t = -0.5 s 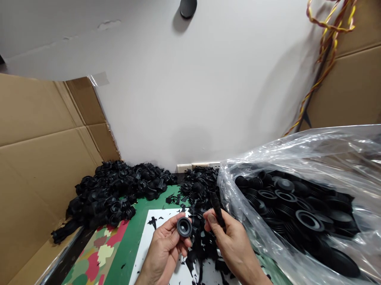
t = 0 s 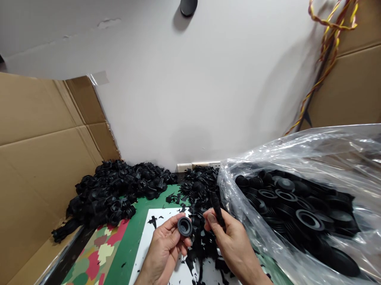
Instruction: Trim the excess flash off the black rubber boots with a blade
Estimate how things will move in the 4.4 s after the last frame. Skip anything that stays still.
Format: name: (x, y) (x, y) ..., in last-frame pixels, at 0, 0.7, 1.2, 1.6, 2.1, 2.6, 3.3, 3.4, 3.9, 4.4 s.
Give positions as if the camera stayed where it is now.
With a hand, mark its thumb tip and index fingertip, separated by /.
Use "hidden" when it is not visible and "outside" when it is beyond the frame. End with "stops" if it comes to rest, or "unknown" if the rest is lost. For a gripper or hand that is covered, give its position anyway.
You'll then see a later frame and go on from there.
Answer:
black ribbed rubber boot: (184, 227) (187, 229) (185, 228) (191, 225) (190, 233) (186, 232) (182, 235) (182, 235) (182, 238) (189, 242)
black-handled trimming blade: (218, 212) (217, 212) (217, 213) (217, 214) (204, 221) (202, 220) (227, 210) (224, 216) (217, 223) (225, 231)
left hand: (186, 227)/(185, 215) (188, 228)/(187, 215) (187, 227)/(186, 215) (188, 228)/(183, 217) (195, 243)/(193, 221) (188, 236)/(187, 225) (186, 237)/(188, 235) (185, 237)/(187, 234) (188, 239)/(190, 236) (195, 246)/(196, 245)
right hand: (207, 211)/(204, 221) (206, 209)/(204, 222) (206, 211)/(205, 223) (203, 217)/(201, 218) (191, 227)/(195, 237) (191, 224)/(191, 237) (213, 212)/(205, 211) (210, 215)/(204, 215) (200, 225)/(199, 225) (204, 227)/(203, 230)

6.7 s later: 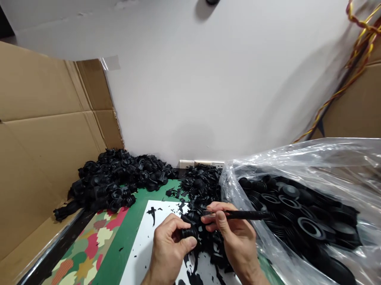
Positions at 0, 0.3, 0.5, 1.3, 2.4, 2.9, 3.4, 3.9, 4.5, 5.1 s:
black ribbed rubber boot: (188, 233) (186, 231) (184, 232) (183, 238) (184, 227) stops
black-handled trimming blade: (237, 215) (230, 225) (222, 225) (215, 249) (203, 219) (208, 214) (208, 216) (207, 214) (206, 215) (204, 215)
left hand: (193, 238)/(192, 232) (191, 235)/(191, 233) (192, 235)/(190, 234) (196, 239)/(193, 243) (189, 234)/(186, 222) (192, 232)/(187, 217) (192, 233)/(188, 218) (189, 233)/(188, 216) (189, 233)/(187, 219) (186, 231)/(187, 220)
right hand: (217, 210)/(212, 211) (209, 223)/(203, 223) (200, 228)/(198, 226) (202, 227)/(197, 231) (193, 221)/(191, 228) (196, 218)/(198, 230) (196, 218)/(199, 230) (196, 217)/(198, 229) (192, 217)/(198, 230) (192, 217)/(197, 231)

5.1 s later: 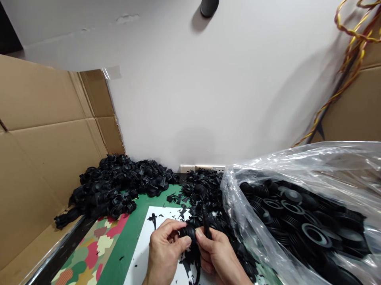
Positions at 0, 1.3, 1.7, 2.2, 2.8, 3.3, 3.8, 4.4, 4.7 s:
black-handled trimming blade: (206, 222) hidden (220, 218) (221, 232) (219, 234) (233, 220) (220, 231) (224, 218) (203, 224)
left hand: (188, 238)/(189, 228) (184, 235)/(181, 228) (184, 237)/(181, 230) (186, 236)/(183, 233) (190, 238)/(186, 236) (187, 241)/(186, 236) (189, 240)/(187, 237) (186, 238)/(183, 229) (190, 236)/(180, 229)

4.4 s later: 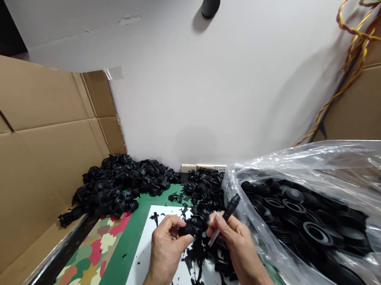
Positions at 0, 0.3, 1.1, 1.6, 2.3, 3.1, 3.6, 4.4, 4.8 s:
black ribbed rubber boot: (189, 230) (188, 229) (189, 230) (192, 231) (189, 235) (185, 233) (184, 233) (185, 237) (187, 235)
black-handled trimming blade: (225, 216) (205, 222) (207, 223) (211, 220) (208, 221) (229, 212) (224, 230) (220, 254) (239, 216)
left hand: (188, 236)/(184, 227) (192, 233)/(182, 226) (198, 241)/(194, 221) (197, 240)/(193, 224) (193, 237)/(193, 231) (188, 233)/(189, 230) (188, 232)/(191, 235) (191, 237)/(194, 241) (190, 235)/(192, 233)
right hand: (213, 212)/(211, 225) (194, 228)/(194, 232) (196, 225)/(200, 241) (199, 224)/(206, 241) (198, 221)/(203, 245) (215, 211)/(208, 211) (201, 230)/(201, 228) (203, 233)/(199, 237) (220, 213)/(218, 215)

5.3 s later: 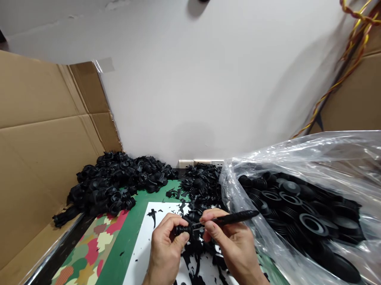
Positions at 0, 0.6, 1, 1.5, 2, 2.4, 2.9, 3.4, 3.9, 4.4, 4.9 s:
black-handled trimming blade: (227, 219) (219, 225) (219, 224) (214, 219) (220, 218) (218, 223) (211, 218) (218, 222) (217, 222) (220, 216) (220, 226)
right hand: (206, 221)/(203, 220) (197, 228)/(197, 228) (196, 228)/(196, 228) (196, 227)/(195, 239) (201, 219)/(200, 221) (196, 226)/(195, 225) (197, 222)/(197, 236) (197, 225)/(195, 224) (194, 226)/(194, 233) (203, 215)/(201, 221) (195, 228)/(197, 226)

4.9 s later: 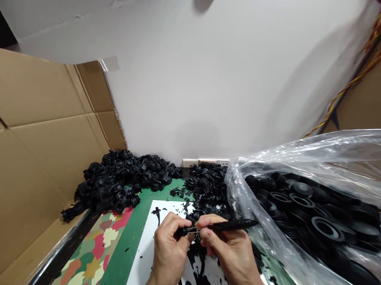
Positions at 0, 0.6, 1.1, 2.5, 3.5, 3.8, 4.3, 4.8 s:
black ribbed rubber boot: (184, 232) (186, 236) (185, 229) (191, 222) (186, 223) (185, 223) (186, 226) (187, 226)
black-handled trimming blade: (226, 226) (220, 222) (223, 215) (212, 213) (228, 206) (227, 221) (225, 224) (224, 213)
left hand: (192, 232)/(194, 228) (189, 233)/(196, 233) (187, 230)/(191, 227) (192, 231)/(188, 215) (187, 226)/(184, 219) (188, 226)/(184, 222) (189, 229)/(187, 225) (190, 229)/(188, 225)
right hand: (200, 227)/(202, 225) (198, 225)/(198, 231) (209, 212)/(206, 222) (200, 220)/(203, 229) (218, 207)/(207, 205) (206, 221)/(203, 217) (203, 223)/(203, 223) (211, 209)/(207, 223)

